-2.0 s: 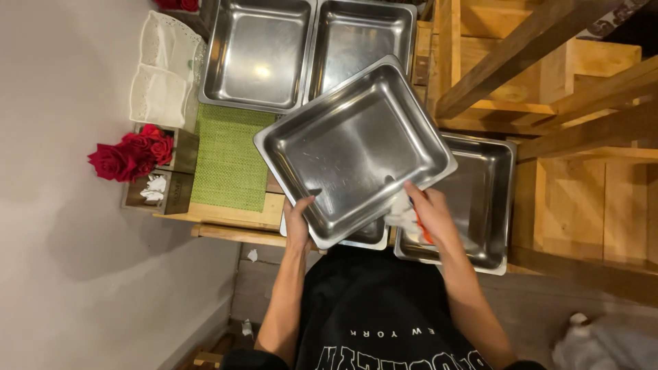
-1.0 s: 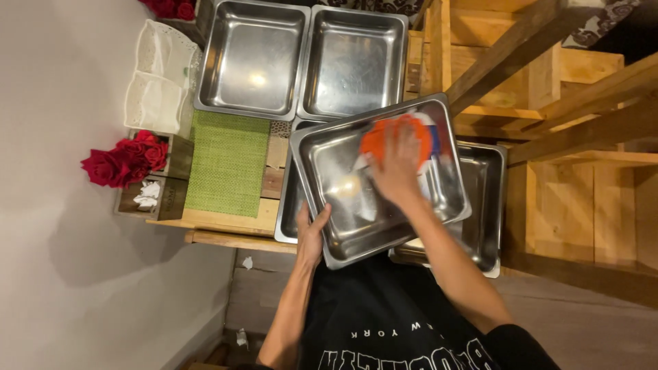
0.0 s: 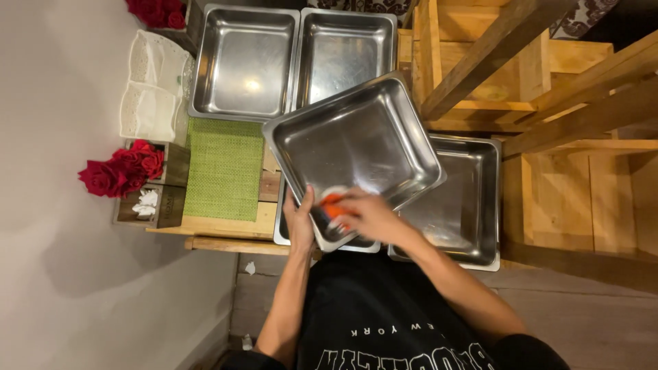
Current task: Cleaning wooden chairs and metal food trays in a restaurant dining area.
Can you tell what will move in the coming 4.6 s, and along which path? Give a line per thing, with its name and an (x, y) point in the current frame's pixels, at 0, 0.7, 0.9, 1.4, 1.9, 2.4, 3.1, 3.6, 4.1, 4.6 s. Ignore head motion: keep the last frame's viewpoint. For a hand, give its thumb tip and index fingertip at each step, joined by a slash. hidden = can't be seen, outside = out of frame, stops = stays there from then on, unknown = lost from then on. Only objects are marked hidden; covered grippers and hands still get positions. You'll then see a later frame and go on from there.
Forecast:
stainless steel food tray: (354, 159) (347, 160) (346, 162) (343, 166) (374, 179) (337, 166) (338, 200) (342, 183) (370, 192) (359, 190)
orange, white and blue cloth: (336, 207) (321, 217) (352, 203) (344, 212) (318, 178) (317, 231) (395, 143) (366, 203) (365, 154) (368, 145)
left hand: (309, 187)/(308, 179) (295, 191)/(302, 189) (297, 195)/(296, 189) (300, 192)/(301, 192) (324, 202)/(322, 192) (290, 196)/(295, 189) (288, 205)/(283, 188) (298, 195)/(295, 182) (320, 206)/(320, 194) (309, 210)/(307, 197)
right hand: (340, 218)/(335, 204) (326, 229)/(320, 226) (361, 211)/(357, 210) (344, 227)/(339, 211) (316, 176)/(315, 174) (317, 236)/(315, 229) (391, 162)/(385, 150) (372, 209)/(364, 192) (367, 147)/(367, 135) (369, 149)/(362, 135)

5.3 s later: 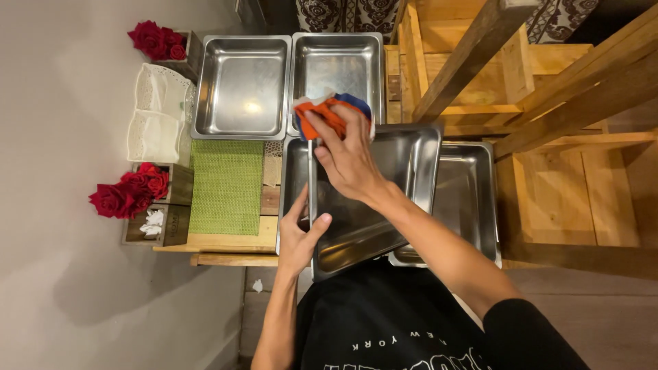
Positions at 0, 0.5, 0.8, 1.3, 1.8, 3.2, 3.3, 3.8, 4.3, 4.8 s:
stainless steel food tray: (373, 195) (346, 192) (329, 175) (314, 140) (309, 139) (326, 125) (336, 135) (371, 152) (352, 147) (320, 145)
orange, white and blue cloth: (331, 115) (413, 97) (416, 145) (361, 209) (310, 229) (384, 190) (401, 196) (442, 202) (483, 173) (394, 196)
left hand: (330, 215)/(310, 183) (294, 216)/(295, 208) (286, 208)/(287, 205) (268, 188)/(277, 180) (276, 192)/(282, 188) (306, 193)/(291, 175) (292, 191)/(308, 173) (298, 193)/(319, 184) (282, 188)/(302, 176) (260, 182)/(277, 166)
right hand: (320, 146)/(311, 113) (413, 108)/(416, 90) (415, 153)/(418, 137) (362, 214)/(364, 201) (310, 242)/(307, 226) (386, 164)/(376, 164) (412, 171)/(398, 176) (469, 174)/(448, 184) (501, 166)/(503, 158) (396, 199)/(398, 182)

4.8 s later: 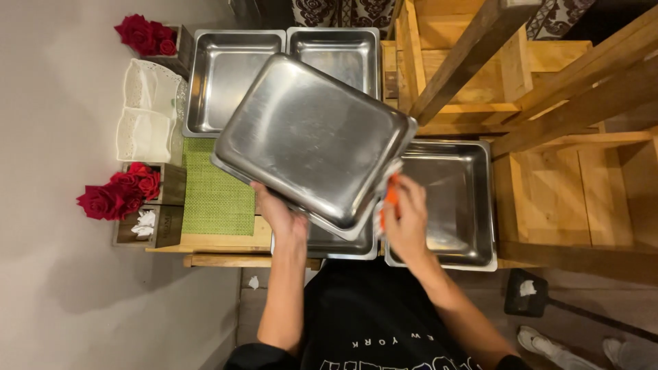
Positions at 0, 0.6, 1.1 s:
stainless steel food tray: (314, 144) (303, 151) (298, 124)
orange, white and blue cloth: (389, 197) (403, 170) (365, 228)
left hand: (252, 183)/(269, 166) (241, 181)/(263, 168) (241, 162)/(263, 151)
right hand: (390, 199)/(392, 183) (410, 166)/(407, 149) (370, 221)/(369, 207)

